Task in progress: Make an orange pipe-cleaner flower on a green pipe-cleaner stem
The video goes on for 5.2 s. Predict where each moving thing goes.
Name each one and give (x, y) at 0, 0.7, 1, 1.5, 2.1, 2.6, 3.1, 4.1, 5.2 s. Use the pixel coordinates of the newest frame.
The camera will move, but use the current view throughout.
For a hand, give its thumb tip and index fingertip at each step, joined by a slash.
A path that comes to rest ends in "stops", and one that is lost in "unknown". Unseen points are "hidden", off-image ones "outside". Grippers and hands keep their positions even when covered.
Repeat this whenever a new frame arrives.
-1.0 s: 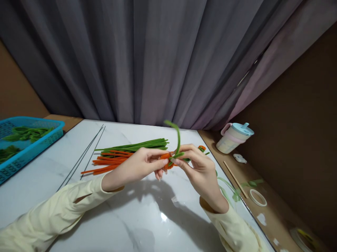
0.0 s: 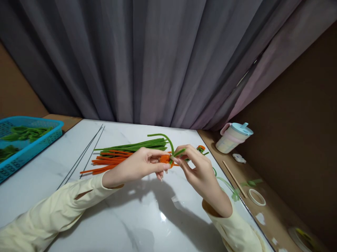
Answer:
orange pipe-cleaner flower with green stem: (167, 160) (169, 169) (171, 168) (171, 165) (167, 170) (171, 170) (170, 174) (168, 179) outside
left hand: (173, 167)/(176, 163) (171, 173)/(172, 176) (167, 174)/(176, 169) (166, 171)/(175, 166) (167, 172)/(170, 176) (172, 165)/(177, 159) (173, 168)/(176, 175) (168, 177)/(170, 177) unknown
right hand: (176, 156)/(176, 161) (180, 164)/(179, 173) (173, 166)/(173, 172) (169, 167)/(176, 178) (186, 182)/(175, 181) (190, 180)/(185, 181) (187, 181)/(178, 182) (190, 181)/(174, 185) outside

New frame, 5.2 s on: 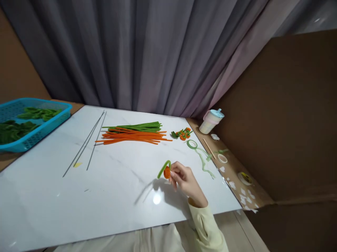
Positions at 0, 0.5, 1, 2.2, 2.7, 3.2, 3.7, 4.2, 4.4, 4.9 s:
orange pipe-cleaner flower with green stem: (167, 172) (170, 173) (169, 178) (154, 165) (152, 165) (153, 167) (153, 171) (154, 167) (154, 164) (156, 161)
right hand: (169, 170)/(171, 175) (172, 172)/(173, 176) (171, 174)/(170, 178) (157, 164)/(157, 169) (155, 166)/(158, 169) (154, 171)/(157, 170) (157, 175)/(157, 175) (156, 171)/(158, 169) (156, 168)/(158, 164) (159, 158)/(159, 159)

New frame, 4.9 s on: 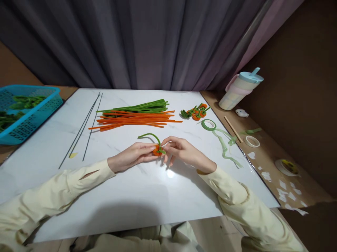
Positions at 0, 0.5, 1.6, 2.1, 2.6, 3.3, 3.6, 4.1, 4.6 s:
left hand: (157, 148)/(164, 149) (160, 153)/(158, 156) (159, 146)/(156, 153) (159, 147)/(156, 154) (159, 147)/(155, 156) (159, 147)/(156, 153) (158, 149)/(157, 150) (158, 152)/(155, 154) (158, 152)/(155, 153)
right hand: (162, 147)/(162, 148) (164, 154)/(158, 155) (161, 149)/(158, 150) (159, 150)/(158, 148) (158, 151)/(157, 148) (160, 150)/(160, 145) (160, 149)/(161, 145) (158, 151)/(162, 148) (159, 152)/(161, 150)

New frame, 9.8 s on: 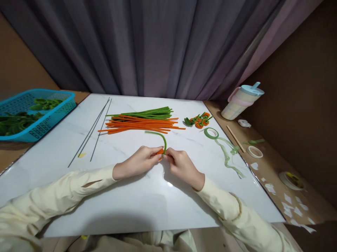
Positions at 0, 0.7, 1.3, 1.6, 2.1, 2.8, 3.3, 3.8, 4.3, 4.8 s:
orange pipe-cleaner flower with green stem: (161, 152) (160, 155) (160, 158) (160, 157) (159, 156) (158, 154) (157, 154) (152, 153) (155, 150) (156, 149)
left hand: (163, 155)/(163, 162) (161, 158)/(165, 161) (161, 155)/(164, 159) (162, 154)/(167, 158) (160, 152)/(164, 155) (157, 159)/(164, 155) (161, 163)/(166, 153) (162, 162)/(166, 156) (162, 154)/(162, 149) (158, 155)/(159, 148)
right hand: (167, 158)/(166, 161) (173, 165)/(163, 161) (169, 161)/(164, 161) (173, 161)/(166, 160) (170, 158)/(167, 158) (171, 158)/(168, 159) (161, 159)/(164, 157) (156, 156)/(149, 149) (159, 164)/(165, 162) (161, 158)/(164, 164)

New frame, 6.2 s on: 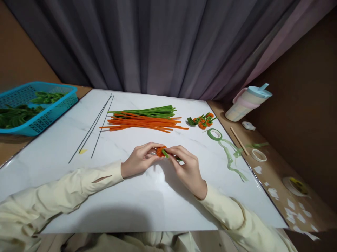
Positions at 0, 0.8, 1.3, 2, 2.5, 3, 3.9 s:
orange pipe-cleaner flower with green stem: (161, 151) (161, 154) (161, 153) (162, 150) (162, 155) (162, 156) (163, 158)
left hand: (160, 156)/(164, 147) (159, 157)/(165, 151) (161, 157)/(164, 151) (164, 155)/(164, 147) (163, 159)/(166, 154) (164, 161)/(163, 157) (158, 164)/(164, 159)
right hand: (170, 154)/(164, 152) (171, 156)/(162, 156) (172, 155)/(163, 155) (172, 153)/(167, 153) (171, 158)/(169, 160) (163, 155)/(168, 159) (232, 130)/(234, 128)

